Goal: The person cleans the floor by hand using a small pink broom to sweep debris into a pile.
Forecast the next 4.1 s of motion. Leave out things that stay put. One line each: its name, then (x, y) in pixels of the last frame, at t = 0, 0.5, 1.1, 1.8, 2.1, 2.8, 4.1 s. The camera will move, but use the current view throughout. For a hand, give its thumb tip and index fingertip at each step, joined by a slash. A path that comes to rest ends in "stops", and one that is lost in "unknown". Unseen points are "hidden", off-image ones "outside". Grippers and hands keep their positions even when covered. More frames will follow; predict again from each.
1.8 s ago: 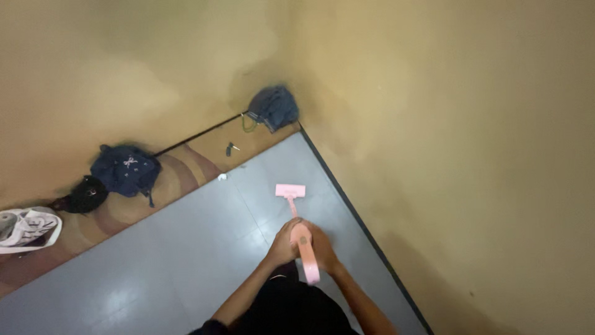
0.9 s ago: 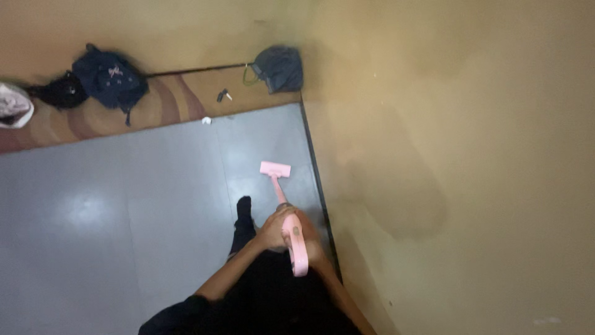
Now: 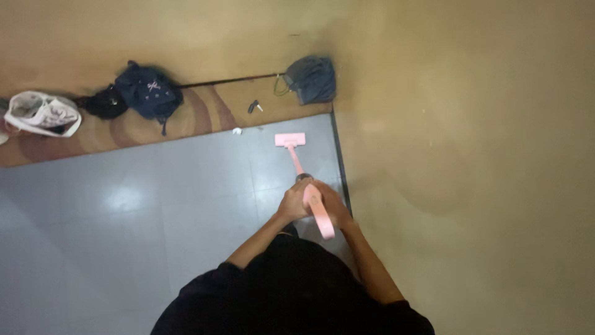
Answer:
pink stick vacuum cleaner: (311, 193) (284, 215) (252, 228) (182, 224) (150, 198) (85, 259) (50, 311)
left hand: (319, 202)/(310, 176) (297, 221)/(286, 200) (265, 235)/(258, 222) (198, 227)/(188, 210) (164, 206)/(152, 186) (100, 269)/(96, 239) (28, 324)/(77, 305)
right hand: (308, 202)/(312, 181) (281, 224)/(281, 202) (246, 245)/(246, 219) (179, 231)/(180, 211) (141, 207)/(144, 185) (75, 275)/(84, 247) (22, 312)/(64, 310)

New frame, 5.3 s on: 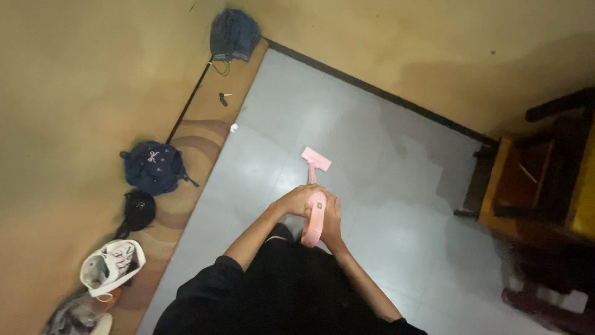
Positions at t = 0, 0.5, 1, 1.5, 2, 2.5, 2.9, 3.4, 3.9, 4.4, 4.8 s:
pink stick vacuum cleaner: (317, 199) (352, 130) (379, 80) (399, 45) outside outside (364, 11) (365, 15) (361, 61) (306, 69) (308, 98)
left hand: (316, 215)/(324, 190) (357, 140)/(356, 124) (390, 89)/(379, 72) (410, 56)/(378, 50) outside (376, 4)/outside (376, 18)/(355, 13) (383, 10)/(360, 9) (376, 62)/(346, 61) (321, 66)/(304, 63) (323, 96)/(305, 97)
right hand: (306, 207)/(323, 192) (345, 136)/(357, 118) (378, 89)/(375, 71) (406, 44)/(389, 38) outside outside (372, 4)/(357, 1) (369, 15)/(354, 14) (365, 62)/(348, 59) (313, 72)/(298, 68) (311, 98)/(294, 91)

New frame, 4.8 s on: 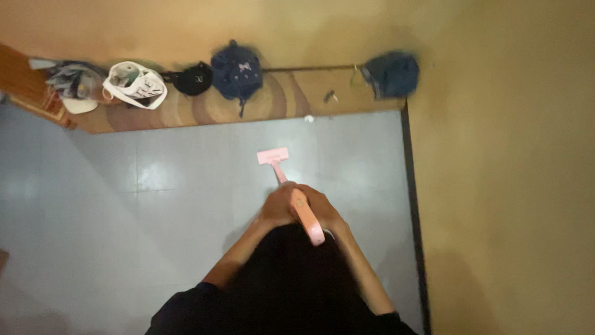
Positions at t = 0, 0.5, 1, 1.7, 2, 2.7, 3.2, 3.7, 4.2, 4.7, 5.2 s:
pink stick vacuum cleaner: (297, 197) (279, 196) (237, 210) (145, 190) (78, 204) (27, 178) (30, 179) (106, 223) (170, 228) (266, 240) (349, 247)
left hand: (307, 210)/(300, 193) (280, 212)/(285, 190) (239, 225)/(251, 213) (140, 206)/(151, 187) (65, 217)/(85, 198) (26, 188)/(57, 167) (19, 194)/(55, 182) (98, 226)/(132, 224) (154, 234)/(179, 229) (248, 247)/(269, 241) (336, 249)/(352, 251)
right hand: (296, 202)/(297, 182) (269, 207)/(283, 186) (228, 223)/(242, 202) (124, 197)/(150, 181) (62, 207)/(89, 197) outside/(42, 170) outside/(43, 175) (74, 213)/(113, 223) (152, 220)/(184, 228) (255, 234)/(277, 240) (341, 244)/(360, 248)

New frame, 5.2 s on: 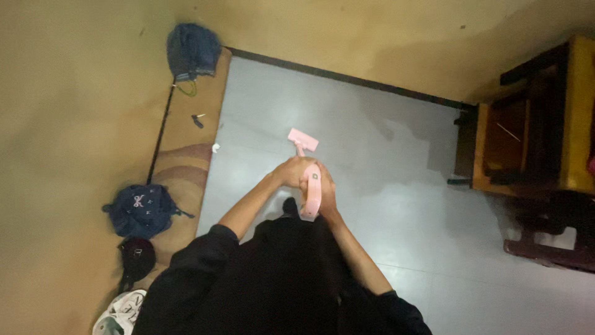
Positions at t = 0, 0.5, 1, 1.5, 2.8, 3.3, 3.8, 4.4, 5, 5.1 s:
pink stick vacuum cleaner: (312, 171) (339, 114) (344, 63) (337, 30) (338, 56) (339, 60) (359, 54) (337, 76) (289, 196) (274, 224)
left hand: (311, 186)/(319, 169) (337, 129)/(344, 115) (348, 70)/(344, 51) (349, 40)/(322, 29) (349, 55)/(332, 53) (355, 56)/(340, 49) (371, 63)/(360, 52) (352, 89)/(340, 72) (294, 208)/(287, 182) (281, 238)/(276, 215)
right hand: (305, 180)/(317, 161) (329, 118)/(344, 105) (340, 72)/(340, 54) (342, 29)/(326, 13) (349, 58)/(327, 53) (345, 71)/(329, 59) (359, 66)/(353, 49) (340, 87)/(339, 69) (282, 202)/(293, 185) (263, 228)/(277, 209)

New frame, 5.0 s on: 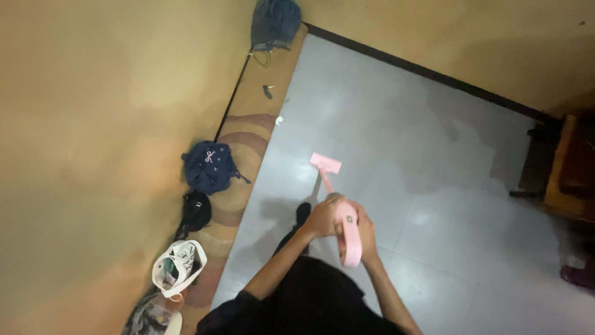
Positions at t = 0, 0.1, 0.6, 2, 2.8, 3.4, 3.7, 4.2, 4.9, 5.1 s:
pink stick vacuum cleaner: (345, 212) (328, 237) (292, 289) (285, 281) (366, 129) (416, 13) (443, 14) (447, 10) (443, 11) (433, 0)
left hand: (349, 223)/(344, 196) (333, 251)/(330, 228) (291, 303)/(294, 269) (283, 291)/(287, 260) (375, 141)/(361, 112) (424, 21)/outside (467, 19)/(431, 3) (462, 9)/(439, 3) (467, 1)/outside (454, 2)/outside
right hand: (340, 218)/(351, 202) (319, 241)/(333, 224) (283, 296)/(299, 277) (271, 288)/(290, 269) (361, 137)/(367, 113) (416, 25)/(410, 8) (446, 18)/(433, 6) (454, 17)/(437, 2) (450, 23)/(432, 6) (440, 10)/outside

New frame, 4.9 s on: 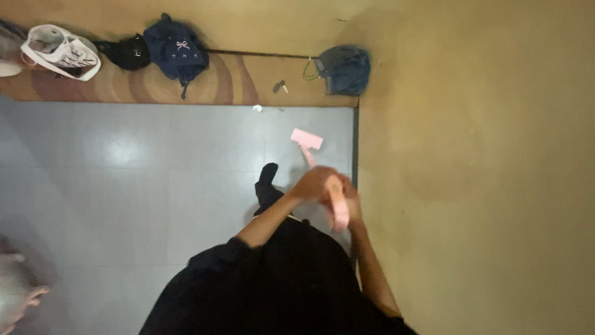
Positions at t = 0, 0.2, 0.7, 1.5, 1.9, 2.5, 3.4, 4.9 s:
pink stick vacuum cleaner: (333, 184) (338, 173) (290, 204) (259, 184) (236, 192) (195, 228) (111, 206) (106, 175)
left hand: (343, 198)/(344, 189) (343, 190)/(346, 178) (297, 219)/(291, 186) (266, 200)/(261, 172) (243, 210)/(238, 181) (204, 241)/(198, 213) (129, 217)/(116, 188) (115, 184)/(112, 163)
right hand: (324, 194)/(335, 174) (329, 181)/(341, 162) (284, 212)/(291, 188) (251, 189)/(258, 170) (224, 198)/(235, 178) (183, 232)/(193, 214) (91, 221)/(107, 192) (91, 186)/(108, 162)

